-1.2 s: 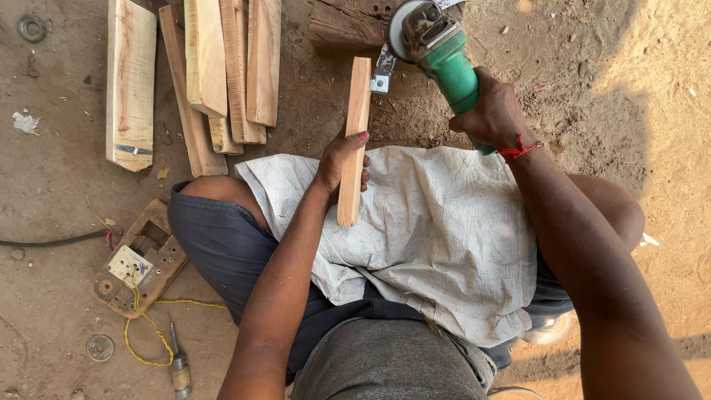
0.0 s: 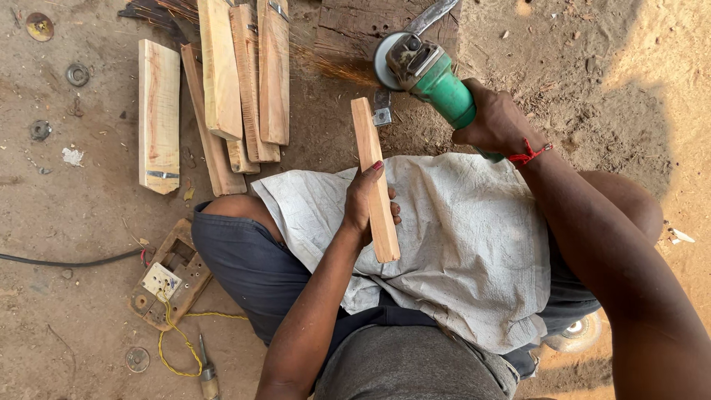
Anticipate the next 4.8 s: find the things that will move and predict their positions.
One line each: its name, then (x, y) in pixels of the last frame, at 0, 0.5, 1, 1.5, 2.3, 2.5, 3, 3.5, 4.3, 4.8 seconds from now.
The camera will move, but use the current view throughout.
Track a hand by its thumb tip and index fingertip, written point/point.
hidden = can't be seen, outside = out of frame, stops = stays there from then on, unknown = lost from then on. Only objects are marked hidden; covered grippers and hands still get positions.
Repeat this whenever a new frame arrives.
green angle grinder: (438, 87) (448, 66) (438, 85) (450, 67) (448, 60) (448, 58) (446, 60) (443, 77) (471, 43) (485, 37)
wooden board with curved metal blade: (375, 178) (383, 191) (390, 202) (395, 212) (399, 218) (392, 220) (393, 215) (355, 160) (370, 168) (369, 174)
left hand: (376, 164)/(382, 170) (383, 176)/(389, 178) (389, 187)/(395, 185) (396, 196)/(399, 191) (394, 203)/(400, 203) (390, 204)/(398, 205) (390, 200)/(395, 196) (364, 154)/(365, 147) (383, 174)/(357, 140) (383, 181)/(358, 149)
right hand: (457, 133)/(461, 84) (455, 127)/(466, 83) (456, 132)/(465, 90) (455, 130)/(468, 87) (455, 117)/(469, 79) (453, 116)/(468, 80) (454, 115)/(466, 77) (460, 129)/(465, 90) (477, 103)/(492, 48) (481, 92)/(504, 45)

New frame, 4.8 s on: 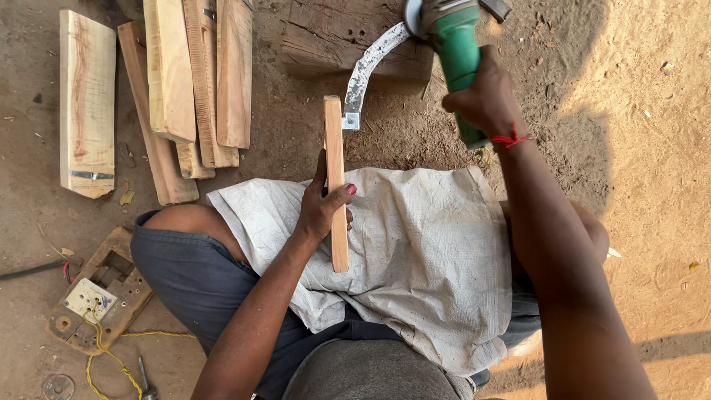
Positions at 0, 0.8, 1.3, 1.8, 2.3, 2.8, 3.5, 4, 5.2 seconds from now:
green angle grinder: (457, 51) (493, 53) (427, 69) (415, 85) (411, 101) (408, 92) (408, 95) (416, 76) (448, 60)
wooden board with curved metal blade: (336, 181) (346, 180) (345, 179) (343, 175) (330, 170) (326, 169) (331, 174) (344, 193) (220, 143)
left hand: (350, 191)/(323, 153) (366, 194)/(327, 151) (363, 191)/(328, 152) (360, 185)/(328, 146) (344, 174)/(330, 146) (340, 168)/(335, 159) (338, 165)/(341, 168) (343, 178)/(356, 185) (86, 200)/(113, 121)
right hand: (449, 105)/(473, 61) (470, 94)/(499, 55) (432, 122)/(444, 78) (435, 139)/(440, 101) (429, 148)/(434, 108) (421, 148)/(427, 106) (422, 146)/(429, 108) (424, 137)/(433, 95) (437, 119)/(448, 80)

